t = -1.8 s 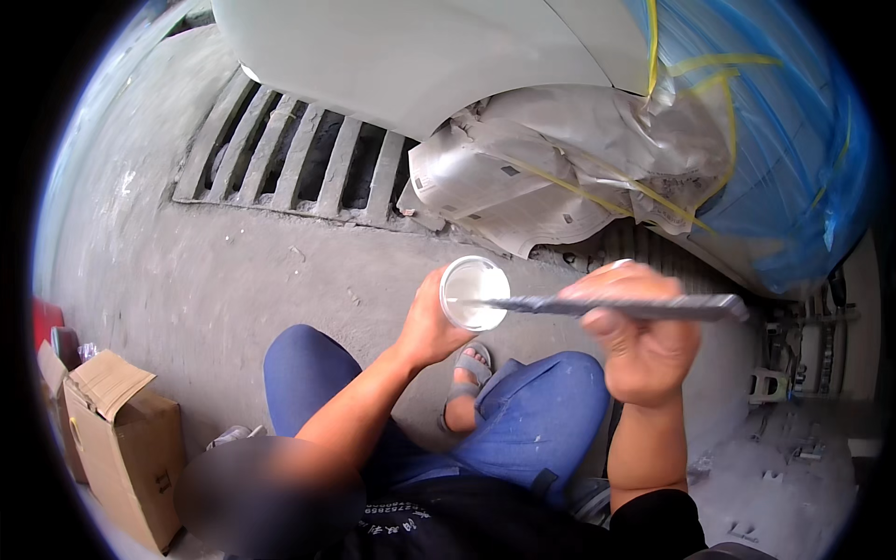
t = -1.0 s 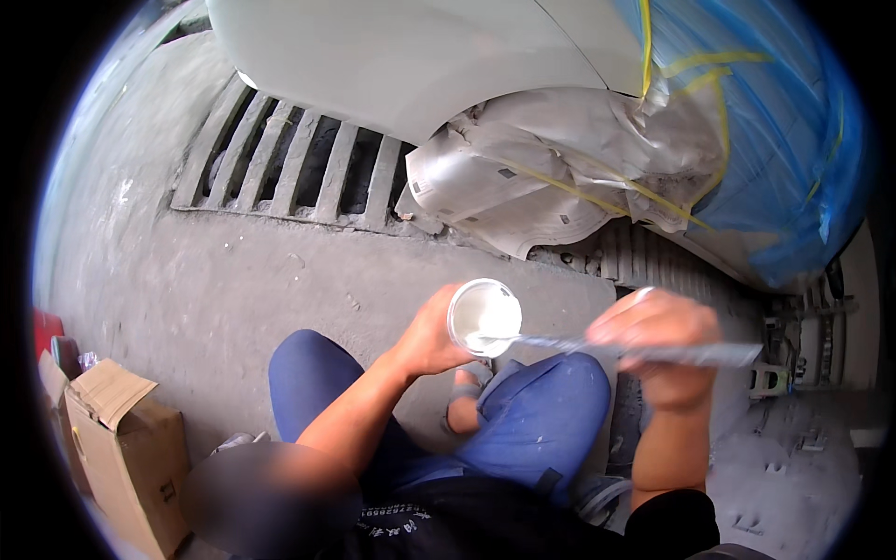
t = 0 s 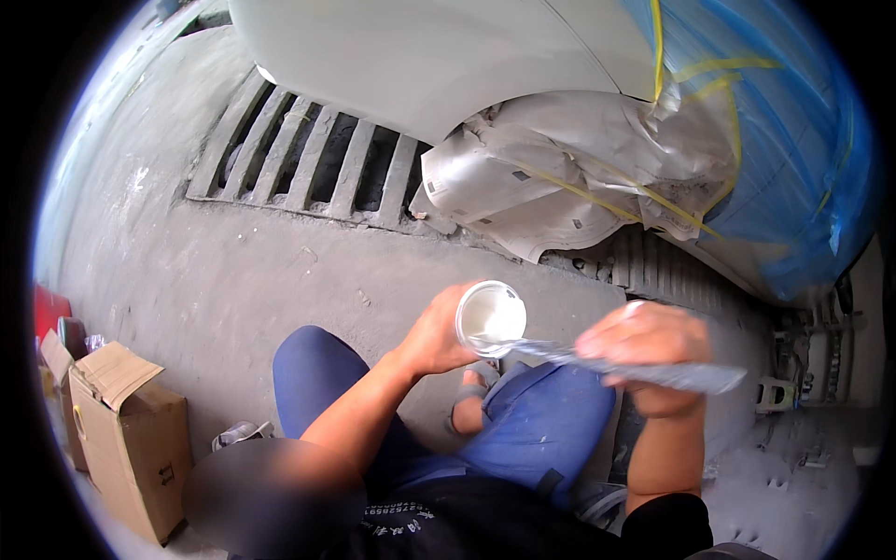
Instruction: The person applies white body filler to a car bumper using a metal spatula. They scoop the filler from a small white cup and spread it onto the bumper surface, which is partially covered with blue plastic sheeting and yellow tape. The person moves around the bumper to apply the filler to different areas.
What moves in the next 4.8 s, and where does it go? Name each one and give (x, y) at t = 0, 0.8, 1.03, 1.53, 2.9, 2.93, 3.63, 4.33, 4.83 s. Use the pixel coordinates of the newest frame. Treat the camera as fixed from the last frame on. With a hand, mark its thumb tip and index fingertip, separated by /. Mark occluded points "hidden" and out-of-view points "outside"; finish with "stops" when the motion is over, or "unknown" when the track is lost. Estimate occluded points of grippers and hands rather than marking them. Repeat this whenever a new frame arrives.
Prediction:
small plastic cup of white paint: (491, 319) (491, 312) (490, 308) (488, 293) (571, 211) (573, 206) (572, 118) (570, 82) (570, 85)
long flat metal spatula: (609, 364) (655, 283) (624, 328) (612, 293) (702, 208) (702, 204) (693, 125) (692, 95) (688, 100)
left hand: (493, 348)/(492, 288) (499, 343)/(492, 287) (498, 340)/(496, 286) (500, 318)/(491, 269) (563, 240)/(565, 181) (564, 234)/(565, 175) (574, 153)/(552, 93) (582, 110)/(539, 64) (583, 113)/(539, 67)
right hand: (593, 385)/(612, 357) (668, 289)/(675, 272) (611, 346)/(620, 319) (667, 285)/(664, 275) (740, 209)/(733, 205) (740, 204)/(733, 201) (755, 126)/(741, 131) (775, 121)/(765, 127) (767, 127)/(758, 131)

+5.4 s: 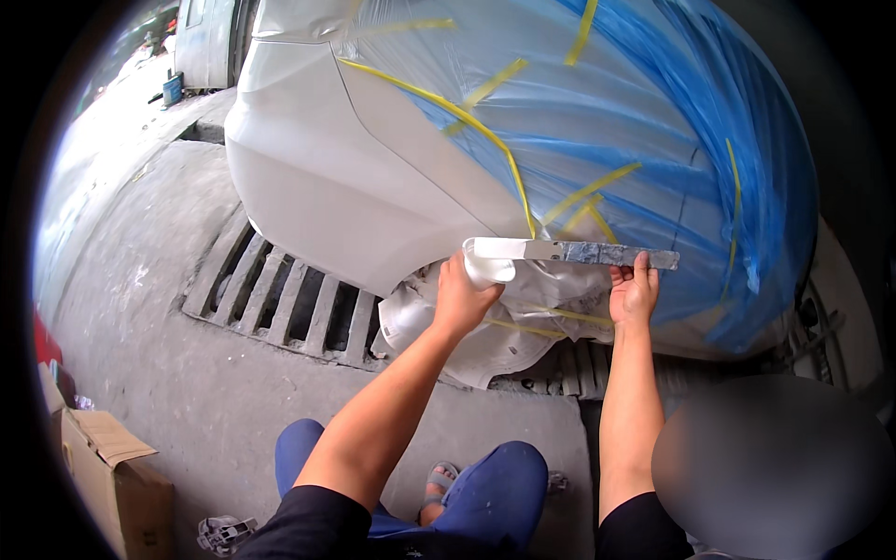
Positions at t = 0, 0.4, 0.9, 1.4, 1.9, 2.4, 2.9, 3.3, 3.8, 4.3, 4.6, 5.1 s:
small plastic cup of white paint: (487, 265) (498, 276) (492, 292) (480, 286) (448, 245) (460, 251) (478, 259) (482, 257) (476, 256) (463, 261) (456, 266) (417, 257)
long flat metal spatula: (577, 252) (596, 259) (582, 251) (573, 259) (547, 228) (549, 242) (575, 247) (581, 225) (574, 226) (565, 226) (569, 214) (513, 199)
left hand: (498, 285)/(470, 252) (508, 299)/(486, 265) (494, 316)/(475, 275) (484, 310)/(464, 271) (462, 264)/(428, 232) (472, 271)/(437, 239) (490, 279)/(458, 247) (495, 277)/(465, 245) (488, 275)/(457, 245) (468, 288)/(443, 241) (462, 292)/(440, 243) (424, 285)/(406, 237)
right hand: (645, 252)/(638, 256) (648, 246)/(642, 249) (610, 242)/(607, 241) (619, 245)/(616, 244) (619, 227)/(615, 227) (615, 252)/(611, 251) (639, 253)/(635, 253) (649, 219)/(647, 227) (642, 221)/(639, 230) (606, 214)/(601, 208) (596, 206)/(591, 196) (549, 188)/(547, 187)

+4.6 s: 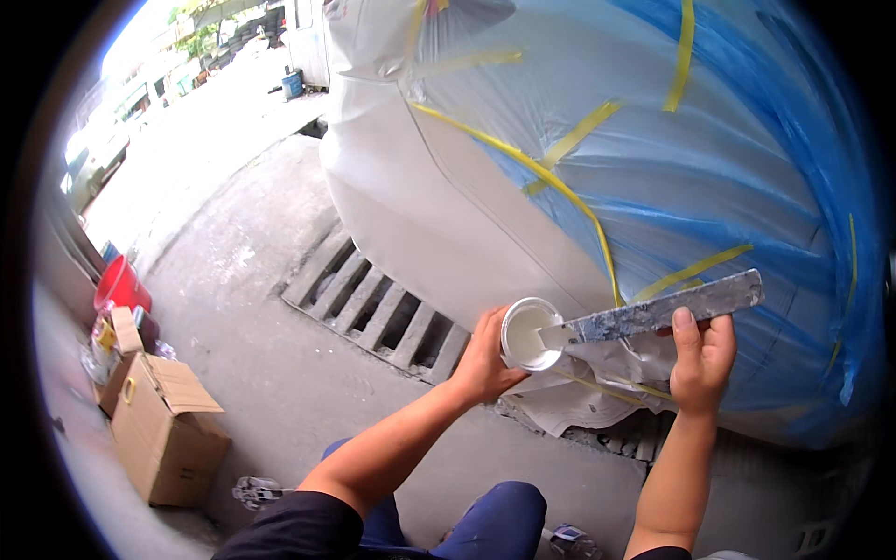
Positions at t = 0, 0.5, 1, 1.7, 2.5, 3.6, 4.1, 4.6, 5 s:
small plastic cup of white paint: (532, 335) (495, 318) (484, 305) (472, 284) (482, 260) (485, 267) (485, 266) (509, 301) (551, 375)
long flat metal spatula: (651, 314) (590, 286) (568, 283) (561, 286) (591, 285) (598, 289) (596, 284) (626, 313) (678, 344)
left hand: (534, 361)/(519, 308) (497, 346)/(486, 295) (480, 332)/(475, 284) (469, 314)/(465, 263) (485, 286)/(473, 246) (491, 291)/(478, 255) (490, 291)/(477, 250) (509, 331)/(503, 284) (544, 408)/(548, 355)
right hand: (683, 310)/(682, 293) (630, 282)/(631, 277) (603, 275)/(604, 278) (611, 276)/(613, 276) (670, 320)/(667, 324) (671, 326)/(665, 332) (675, 319)/(669, 326) (681, 319)/(681, 313) (694, 344)/(697, 334)

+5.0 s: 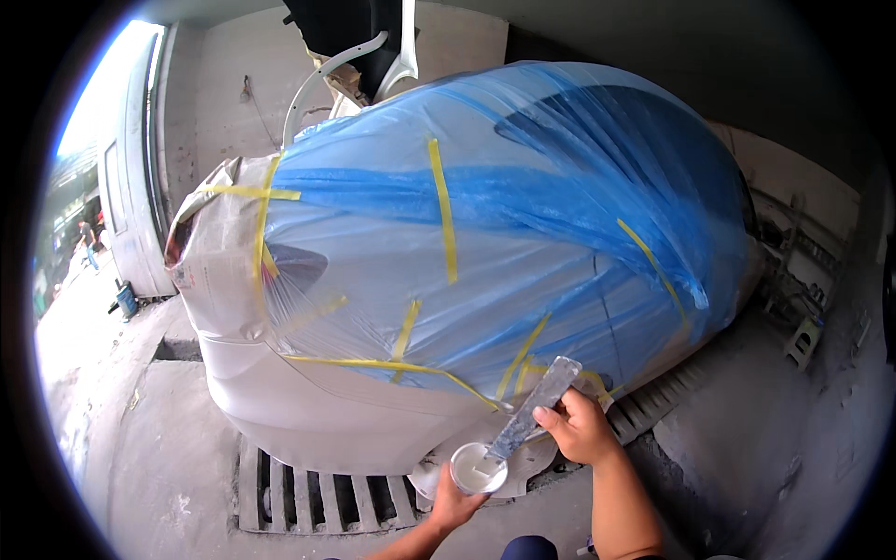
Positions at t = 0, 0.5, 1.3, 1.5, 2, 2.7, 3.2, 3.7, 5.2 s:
small plastic cup of white paint: (479, 469) (560, 448) (627, 479) (697, 485) (758, 436) (782, 373) (818, 359) (816, 333) (772, 237)
long flat metal spatula: (529, 414) (629, 316) (793, 301) (838, 318) (851, 324) (834, 301) (863, 298) (843, 286) (786, 213)
left hand: (491, 489)/(467, 459) (569, 482)/(530, 427) (642, 516)/(616, 447) (704, 515)/(693, 455) (763, 461)/(758, 418) (790, 387)/(781, 367) (821, 367)/(816, 350) (816, 339)/(813, 326) (776, 243)/(769, 232)
right hand: (537, 410)/(537, 399) (647, 295)/(634, 292) (794, 305)/(787, 301) (841, 327)/(837, 328) (847, 324)/(844, 322) (835, 300)/(832, 302) (863, 299)/(862, 297) (844, 285)/(844, 288) (788, 210)/(786, 210)

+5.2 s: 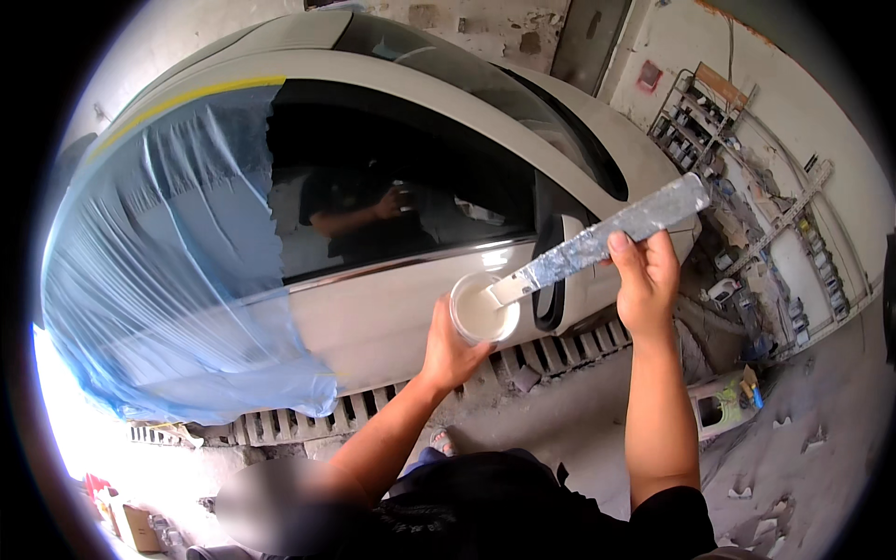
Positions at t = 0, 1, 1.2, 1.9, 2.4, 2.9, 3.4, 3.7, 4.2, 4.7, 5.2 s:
small plastic cup of white paint: (484, 308) (505, 182) (506, 182) (504, 189) (410, 312) (285, 472) (207, 500) (191, 518) (158, 539) (131, 520) (106, 491)
long flat metal spatula: (596, 244) (562, 156) (559, 158) (564, 149) (444, 196) (189, 466) (150, 506) (137, 522) hidden hidden hidden
left hand: (491, 338)/(469, 290) (525, 196)/(489, 175) (523, 196)/(488, 177) (524, 199)/(495, 181) (440, 319)/(390, 302) (308, 480)/(266, 466) (221, 497)/(197, 500) (202, 516)/(184, 520) (167, 541)/(151, 538) (133, 524)/(128, 514) (109, 492)/(105, 490)
right hand: (618, 235)/(613, 226) (612, 139)/(609, 142) (607, 142)/(604, 145) (609, 121)/(603, 122) (447, 196)/(443, 186) (192, 471)/(188, 459) (151, 505)/(145, 504) (144, 528)/(138, 529) unknown

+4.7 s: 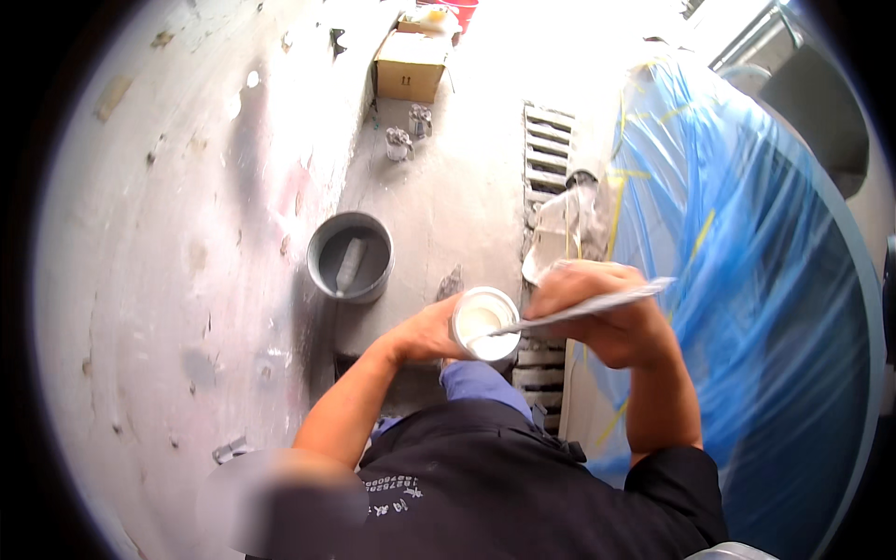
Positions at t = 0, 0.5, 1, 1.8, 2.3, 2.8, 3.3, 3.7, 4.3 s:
small plastic cup of white paint: (486, 325) (525, 168) (543, 108) (583, 104) (585, 112) (592, 128) (593, 129) (589, 132) (577, 158)
long flat metal spatula: (577, 309) (628, 113) (610, 54) (629, 94) (621, 108) (632, 130) (633, 132) (627, 142) (601, 154)
left hand: (482, 359)/(494, 299) (527, 189)/(524, 156) (533, 118)/(546, 99) (576, 109)/(588, 99) (578, 114)/(591, 109) (586, 130)/(595, 125) (588, 132)/(595, 127) (582, 134)/(594, 129) (565, 160)/(584, 153)
right hand: (553, 316)/(551, 311) (622, 114)/(627, 110) (628, 50)/(632, 55) (636, 92)/(639, 97) (628, 105)/(631, 112) (646, 126)/(649, 132) (651, 127)/(653, 135) (644, 137)/(649, 145) (608, 151)/(612, 159)

